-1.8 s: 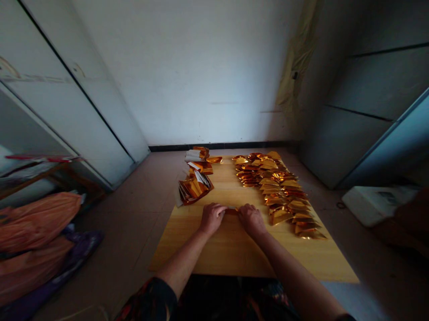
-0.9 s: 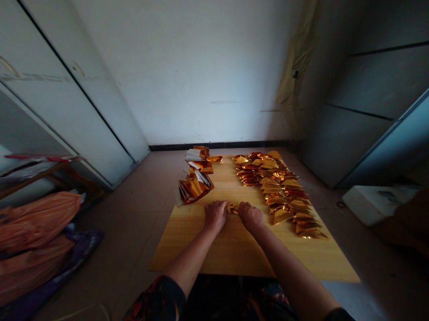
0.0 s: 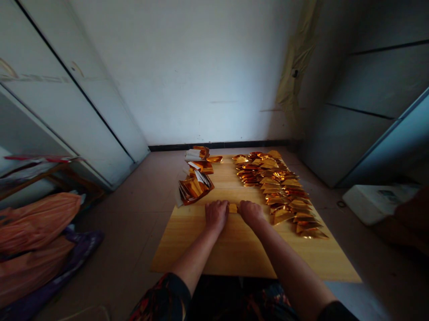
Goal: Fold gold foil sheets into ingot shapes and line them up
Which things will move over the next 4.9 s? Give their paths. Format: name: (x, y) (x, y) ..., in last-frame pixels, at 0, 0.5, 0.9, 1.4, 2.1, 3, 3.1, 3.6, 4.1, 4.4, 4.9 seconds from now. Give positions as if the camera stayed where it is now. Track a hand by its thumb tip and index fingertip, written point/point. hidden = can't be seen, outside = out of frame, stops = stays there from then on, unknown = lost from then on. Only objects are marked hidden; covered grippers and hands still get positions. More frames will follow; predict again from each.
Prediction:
left hand: (227, 207)/(228, 205) (228, 206)/(229, 205) (227, 208)/(230, 211) (223, 211)/(228, 209) stops
right hand: (241, 207)/(243, 207) (240, 209)/(244, 207) (239, 209)/(240, 208) (238, 207)/(236, 209) (225, 210)/(235, 204) (240, 211)/(239, 208) (241, 211)/(239, 208) (245, 210)/(241, 209) (246, 206)/(244, 206) (233, 210)/(239, 206) (240, 207)/(237, 210)

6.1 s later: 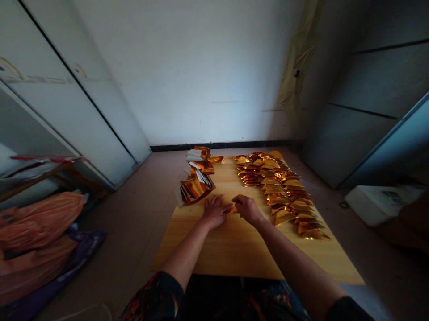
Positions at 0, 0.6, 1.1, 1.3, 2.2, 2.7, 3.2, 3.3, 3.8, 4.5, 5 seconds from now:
left hand: (223, 214)/(233, 205) (221, 215)/(225, 211) (221, 215)/(225, 211) (221, 215)/(224, 212) (219, 218)/(220, 217) (223, 214)/(226, 210) (222, 208)/(224, 209) (222, 207)/(224, 207) (224, 206)/(226, 203) (226, 204)/(226, 205) (225, 207)/(230, 204)

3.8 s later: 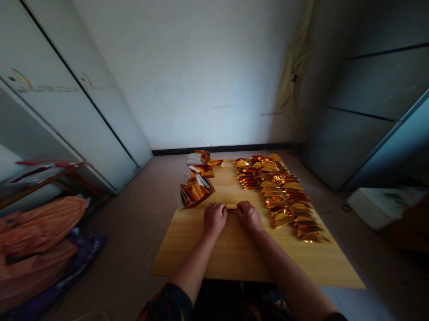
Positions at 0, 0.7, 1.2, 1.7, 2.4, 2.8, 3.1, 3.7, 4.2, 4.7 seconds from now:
folded gold foil ingot: (231, 207) (232, 210) (233, 211) (233, 211) (233, 208) (235, 202) (240, 182) (249, 175) (250, 179) (251, 180)
left hand: (224, 209)/(226, 207) (225, 207)/(226, 209) (225, 210)/(230, 207) (224, 210)/(230, 206) (224, 207)/(224, 210) (224, 202)/(225, 206) (230, 185)/(231, 188) (243, 175)/(242, 178) stops
right hand: (239, 209)/(237, 208) (240, 209)/(238, 210) (241, 209)/(239, 210) (241, 208)/(240, 211) (243, 206)/(242, 209) (245, 204)/(245, 200) (245, 218)/(244, 223) (245, 223)/(245, 229) stops

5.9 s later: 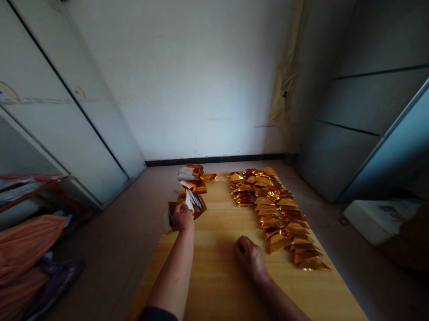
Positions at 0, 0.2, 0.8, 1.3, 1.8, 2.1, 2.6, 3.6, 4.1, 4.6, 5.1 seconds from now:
gold foil sheet with white back: hidden (192, 199) (220, 229) (228, 246) (228, 248) (226, 244) (225, 231) (226, 237) (223, 232) stops
right hand: (238, 245)/(237, 251) (237, 246)/(237, 252) (239, 223)/(233, 223) (237, 231)/(238, 213) (232, 232)/(232, 218) (236, 270)/(229, 243) (236, 229)/(235, 228) (248, 249)/(236, 244) (235, 228)/(236, 229) (232, 224)/(236, 227) (232, 223)/(236, 226)

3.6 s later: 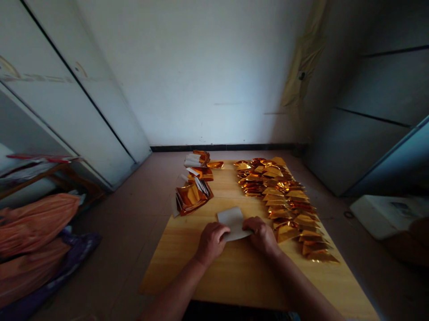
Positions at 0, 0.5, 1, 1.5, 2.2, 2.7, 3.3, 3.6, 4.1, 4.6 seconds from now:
left hand: (222, 236)/(230, 233) (222, 222)/(224, 211) (226, 220)/(226, 215) (228, 221)/(226, 216) (228, 221)/(228, 218) (229, 224)/(227, 216) (230, 227)/(227, 216) (228, 228)/(227, 216) (219, 229)/(227, 215) (228, 228)/(228, 215)
right hand: (254, 237)/(243, 232) (242, 216)/(242, 218) (239, 212)/(243, 216) (239, 212)/(243, 214) (239, 211)/(243, 212) (238, 214)/(245, 212) (238, 225)/(244, 214) (245, 223)/(246, 214) (250, 219)/(246, 215) (249, 224)/(245, 212)

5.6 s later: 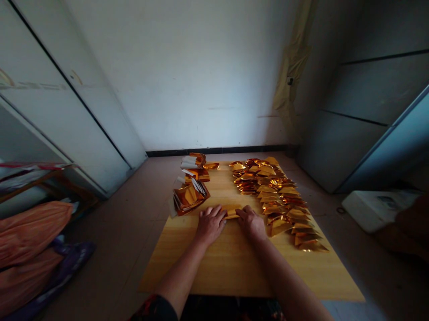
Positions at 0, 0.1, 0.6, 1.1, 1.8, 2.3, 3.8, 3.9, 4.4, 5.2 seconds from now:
left hand: (224, 220)/(228, 212) (223, 220)/(228, 212) (219, 220)/(227, 211) (215, 216)/(221, 203) (213, 219)/(223, 206) (217, 219)/(223, 205) (222, 208)/(218, 212) (222, 208)/(218, 212) (222, 207)/(218, 211) (222, 209)/(219, 206)
right hand: (240, 217)/(236, 214) (241, 217)/(235, 214) (239, 217)/(235, 215) (239, 216)/(234, 210) (240, 217)/(233, 209) (240, 219)/(233, 210) (236, 208)/(236, 211) stops

